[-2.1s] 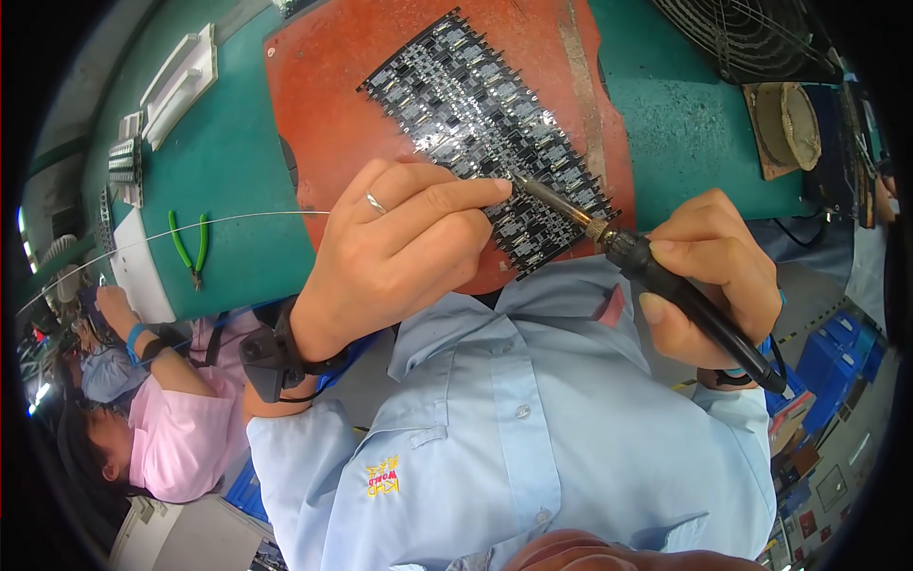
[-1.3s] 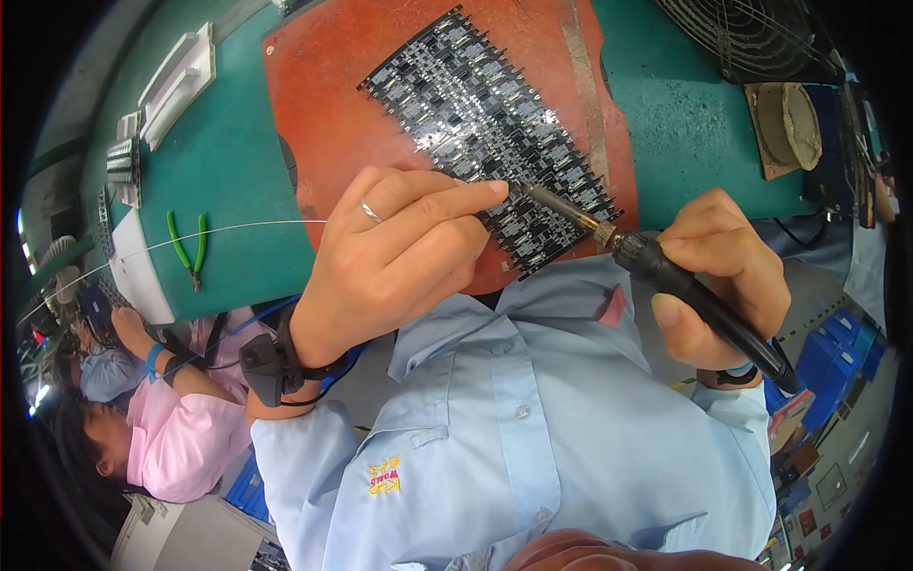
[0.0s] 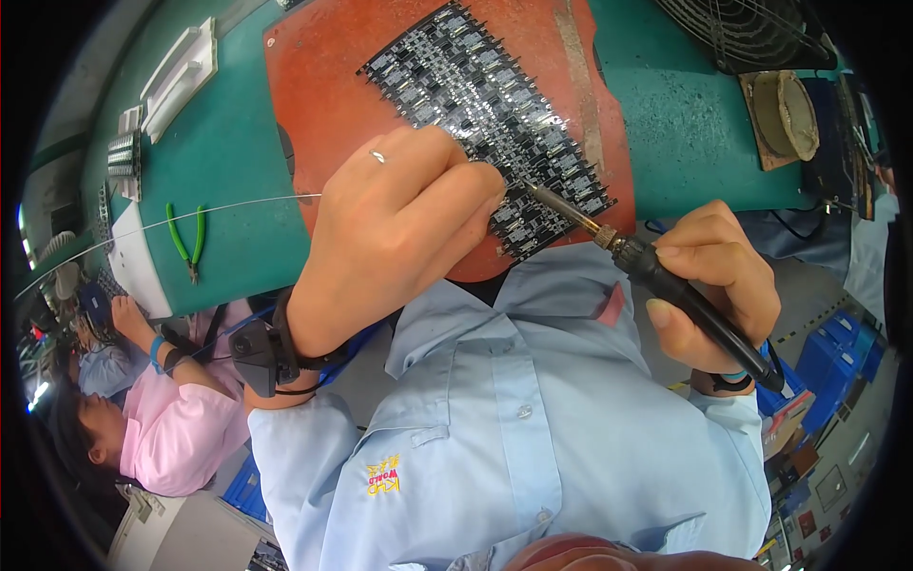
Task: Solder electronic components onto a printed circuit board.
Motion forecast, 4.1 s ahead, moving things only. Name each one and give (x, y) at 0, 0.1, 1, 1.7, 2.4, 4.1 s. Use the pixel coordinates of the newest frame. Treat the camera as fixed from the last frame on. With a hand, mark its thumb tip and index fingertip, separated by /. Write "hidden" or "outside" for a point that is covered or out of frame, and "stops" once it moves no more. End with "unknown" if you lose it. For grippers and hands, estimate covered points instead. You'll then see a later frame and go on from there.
black-handled soldering iron: (653, 274) (653, 275) (651, 282) (655, 279) (655, 279) (696, 209)
thin silver solder wire: (260, 198) (260, 192) (264, 205) (264, 210) (267, 213) (241, 176)
left hand: (475, 202)/(482, 189) (477, 195)/(484, 184) (469, 238)/(481, 232) (477, 238)/(477, 229) (464, 235)/(480, 230) (446, 145)/(447, 120)
right hand: (649, 305)/(668, 256) (649, 305)/(666, 258) (644, 309)/(664, 260) (651, 306)/(672, 260) (655, 298)/(673, 263) (687, 256)/(707, 191)

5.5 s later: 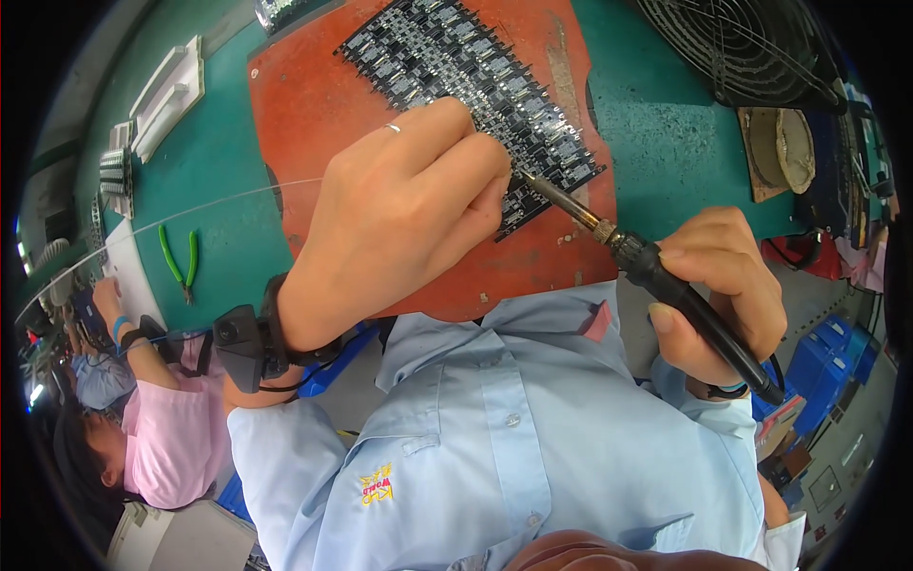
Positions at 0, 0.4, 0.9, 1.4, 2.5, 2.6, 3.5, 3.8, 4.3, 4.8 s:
black-handled soldering iron: (653, 273) (652, 276) (659, 277) (652, 275) (663, 293) (660, 292) (654, 299) (647, 308) stops
thin silver solder wire: (264, 188) (264, 204) (259, 204) (260, 207) (255, 225) (256, 224) (270, 190) (262, 196) (265, 214) (266, 212)
left hand: (477, 182)/(484, 173) (460, 229)/(471, 224) (454, 228)/(466, 225) (451, 226)/(466, 223) (467, 221)/(481, 208) (467, 221)/(482, 209) (491, 191)/(503, 185) (459, 205)/(470, 193) (465, 246)/(464, 242) (471, 243)/(463, 241)
right hand: (645, 308)/(670, 256) (651, 306)/(670, 259) (658, 315)/(681, 260) (651, 311)/(673, 259) (653, 323)/(678, 275) (653, 320)/(678, 274) (646, 337)/(674, 284) (653, 331)/(670, 293) (639, 342)/(668, 294) (647, 331)/(667, 290)

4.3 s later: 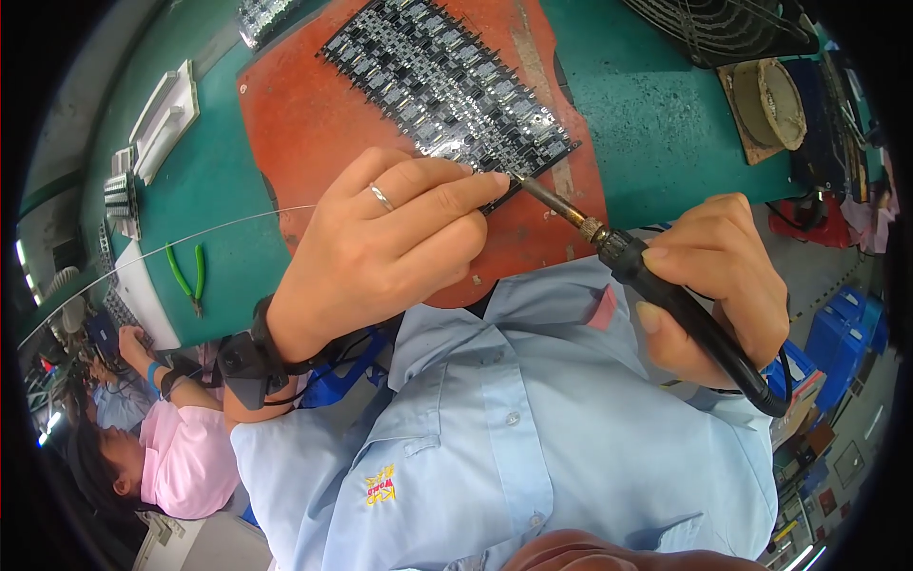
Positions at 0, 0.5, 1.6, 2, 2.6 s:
black-handled soldering iron: (642, 277) (643, 271) (818, 241) (665, 274) (654, 266)
thin silver solder wire: (261, 214) (261, 212) (246, 223) (270, 215) (279, 217)
right hand: (639, 311)/(662, 256) (647, 301)/(660, 253) (822, 251)/(826, 236) (668, 319)/(694, 265) (655, 307)/(681, 259)

